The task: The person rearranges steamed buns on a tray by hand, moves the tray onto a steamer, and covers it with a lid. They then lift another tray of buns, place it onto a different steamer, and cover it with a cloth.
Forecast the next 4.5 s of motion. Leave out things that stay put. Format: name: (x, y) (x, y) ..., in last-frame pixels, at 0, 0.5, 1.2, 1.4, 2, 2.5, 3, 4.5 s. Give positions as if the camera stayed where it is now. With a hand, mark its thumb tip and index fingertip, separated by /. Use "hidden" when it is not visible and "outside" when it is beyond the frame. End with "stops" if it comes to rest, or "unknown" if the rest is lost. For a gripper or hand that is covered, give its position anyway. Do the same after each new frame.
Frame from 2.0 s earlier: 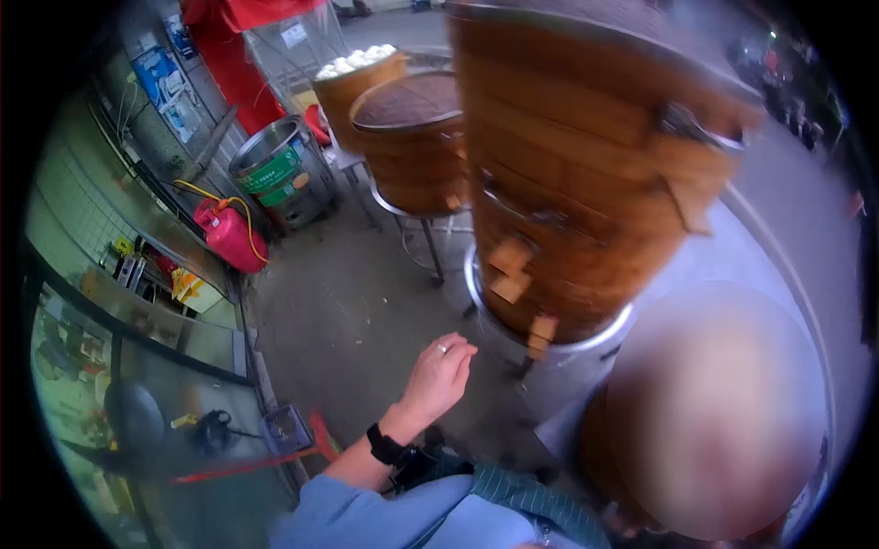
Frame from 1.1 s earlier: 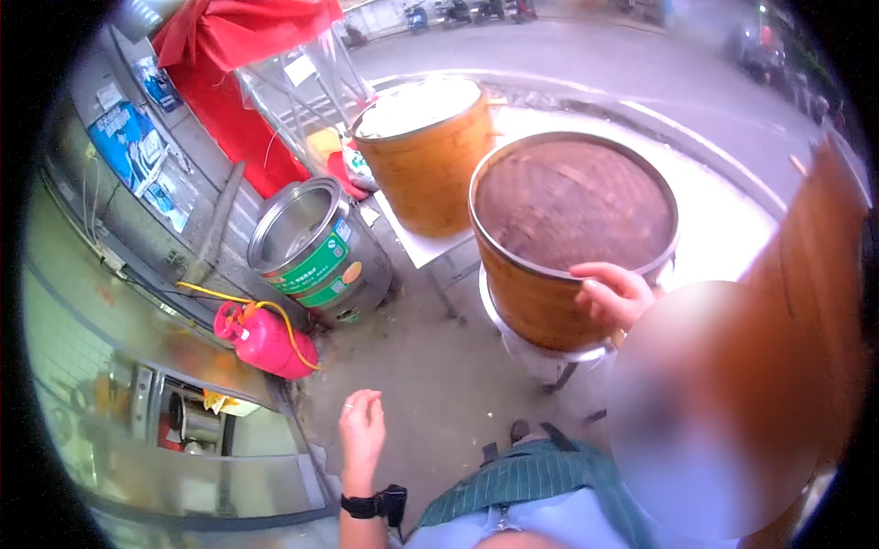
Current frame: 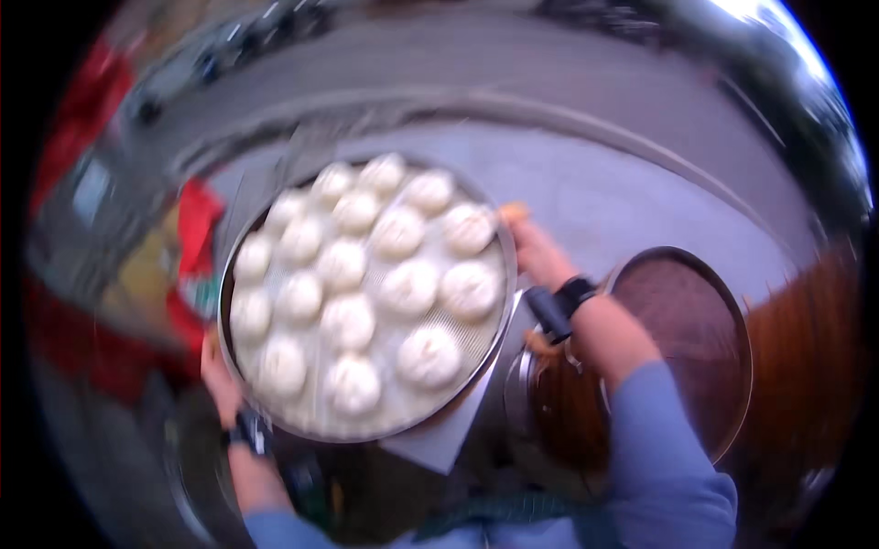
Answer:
bamboo steamer tray of buns with white liner: (365, 295) (373, 360) (263, 281) (255, 260) (324, 276) (244, 262) stops
left hand: (207, 347)/(214, 334) (215, 339)/(234, 326) (177, 271)/(186, 265) (172, 262)/(179, 256) (191, 277)/(206, 266) (111, 345)/(117, 331) (98, 388)/(100, 378) (106, 387)/(110, 381)
right hand: (485, 254)/(470, 235) (500, 297)/(490, 285) (429, 240)/(440, 230) (410, 260)/(430, 233) (478, 281)/(489, 258) (202, 227)/(211, 196) (140, 321)/(143, 312) (147, 320)/(146, 320)

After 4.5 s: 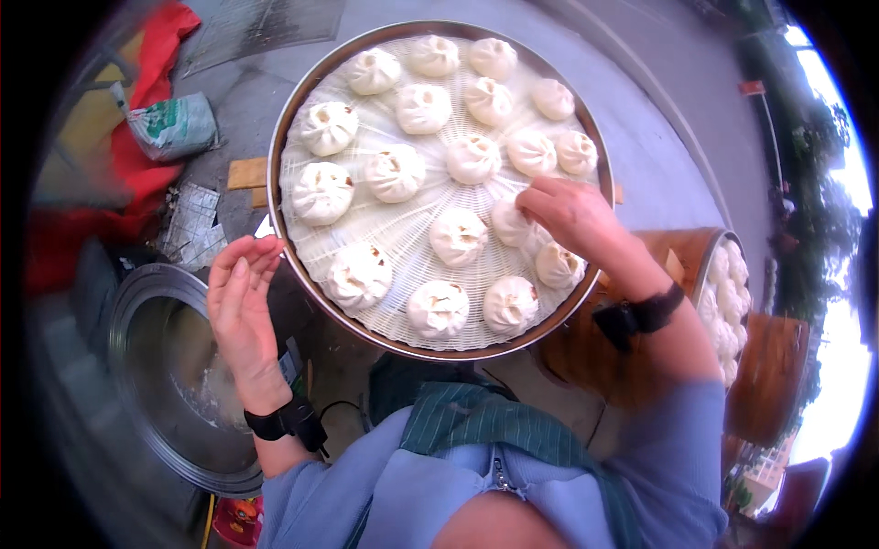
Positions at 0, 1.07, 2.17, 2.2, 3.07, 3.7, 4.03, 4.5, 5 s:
left hand: (237, 260)/(247, 235) (235, 269)/(244, 245) (235, 228)/(245, 210) (234, 228)/(244, 210) (228, 221)/(236, 205) (226, 224)/(232, 210) (221, 229)/(228, 215) (220, 231)/(227, 217) (217, 233)/(223, 219)
right hand: (538, 211)/(533, 205) (471, 221)/(472, 211) (527, 98)/(528, 92) (520, 95)/(522, 89) (510, 79)/(507, 81) (460, 44)/(463, 41) (454, 43)/(455, 42) (451, 42)/(454, 40) (439, 33)/(440, 35)

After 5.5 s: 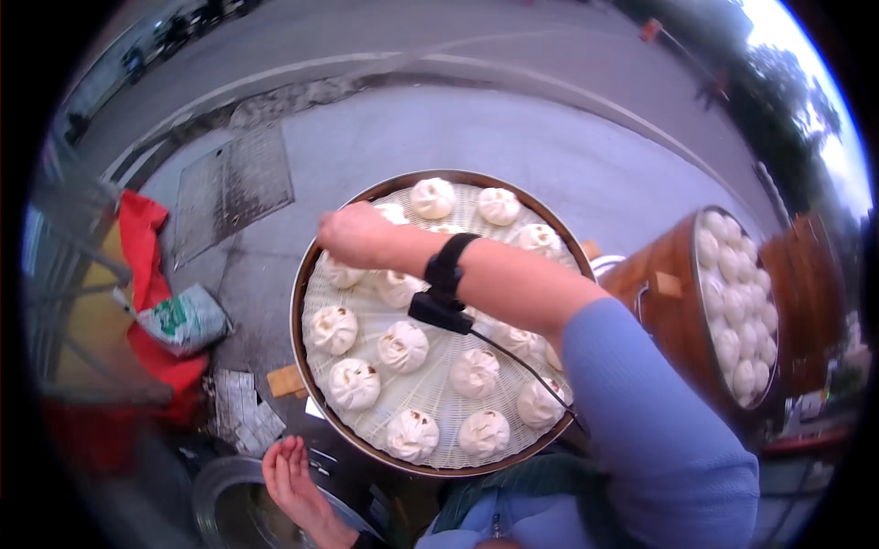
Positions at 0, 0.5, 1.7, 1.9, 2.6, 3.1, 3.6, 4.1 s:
left hand: (276, 456)/(276, 440) (275, 447)/(276, 431) (293, 403)/(295, 386) (289, 381)/(295, 367) (300, 409)/(288, 397) (305, 425)/(295, 415) (310, 428)/(300, 417) (315, 433)/(305, 422)
right hand: (338, 248)/(340, 239) (353, 219)/(348, 206) (602, 224)/(605, 208) (604, 257)/(610, 252) (581, 338)/(586, 332) (579, 333)/(583, 328) (580, 332)/(575, 330) (568, 358)/(560, 345)

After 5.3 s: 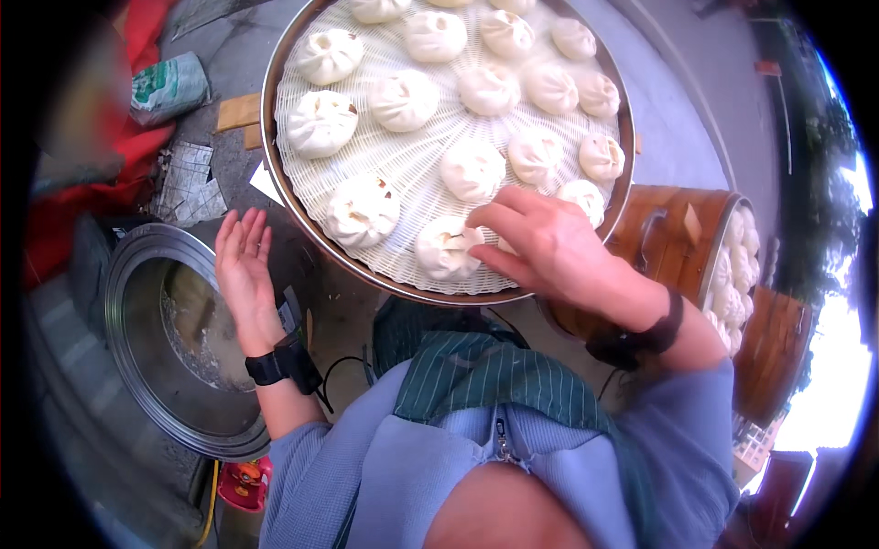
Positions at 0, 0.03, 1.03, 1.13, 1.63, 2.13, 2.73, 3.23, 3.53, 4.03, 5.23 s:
left hand: (233, 222)/(234, 208) (233, 222)/(235, 208) (228, 233)/(232, 219) (228, 234)/(232, 219) (228, 219)/(232, 205) (222, 185)/(227, 173) (224, 186)/(227, 175) (226, 192)/(230, 181) (227, 195)/(230, 185) (227, 202)/(229, 191) (228, 204)/(232, 193)
right hand: (498, 242)/(497, 221) (489, 244)/(488, 222) (466, 233)/(466, 226) (460, 234)/(458, 227) (496, 185)/(481, 173) (630, 93)/(626, 88) (607, 89)/(606, 82) (604, 85)/(603, 80) (607, 84)/(604, 81) (585, 35)/(587, 34) (588, 33)/(584, 27)

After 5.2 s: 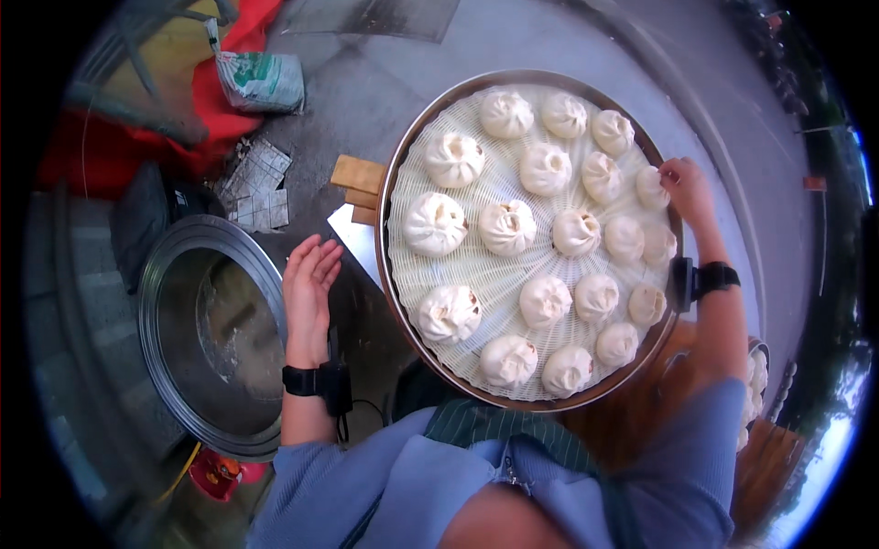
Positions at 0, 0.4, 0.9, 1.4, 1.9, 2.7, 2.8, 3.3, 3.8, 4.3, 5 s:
bamboo steamer tray of buns with white liner: (530, 239) (530, 239) (530, 239) (530, 239) (584, 265) (626, 377) (620, 367) (649, 367) (697, 408) stops
left hand: (311, 245)/(316, 233) (319, 245)/(323, 224) (328, 203)/(330, 170) (317, 169)/(328, 165) (398, 195)/(410, 176) (486, 79)/(516, 95) (504, 81)/(530, 100) (521, 34)/(551, 60) outside unknown
right hand: (665, 175)/(663, 167) (696, 196)/(693, 178) (725, 442)/(734, 427) (663, 309)/(658, 296) (688, 276)/(684, 267) (713, 515)/(719, 495) (705, 512)/(710, 493) (713, 506)/(716, 490) outside unknown

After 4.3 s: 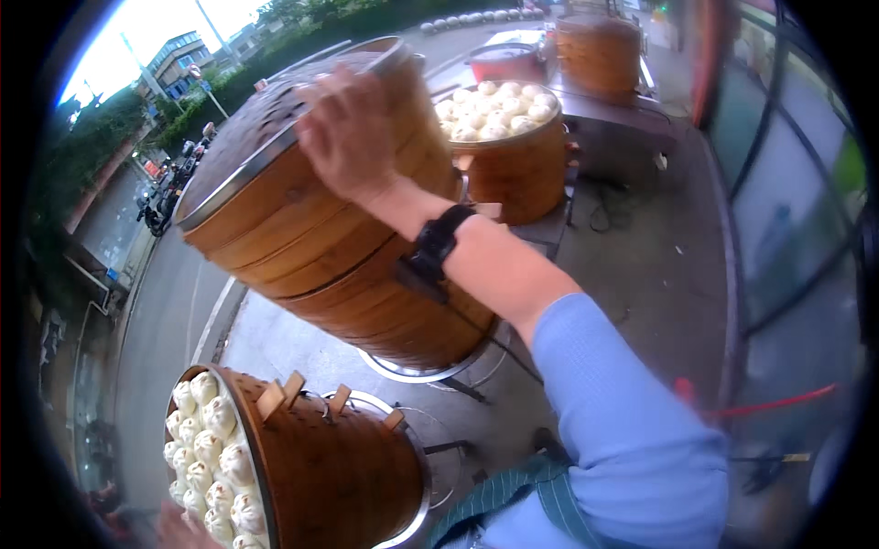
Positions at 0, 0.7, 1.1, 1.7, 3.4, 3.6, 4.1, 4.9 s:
bamboo steamer tray of buns with yellow liner: (494, 115) (494, 115) (494, 115) (513, 106) (503, 107) (498, 112) (495, 113) (503, 125)
left hand: (177, 526)/(158, 506) (524, 226)/(526, 222) (497, 215)/(497, 216) (458, 174)/(458, 178) (469, 186)/(457, 196) (457, 202)/(454, 206) (455, 182)/(456, 184) (533, 230)/(528, 232)
right hand: (305, 116)/(309, 79) (568, 136)/(570, 136) (579, 126)/(580, 132) (548, 106)/(534, 114) (520, 96)/(512, 103) (514, 91)/(505, 99) (514, 99)/(506, 108) (518, 102)/(512, 114)

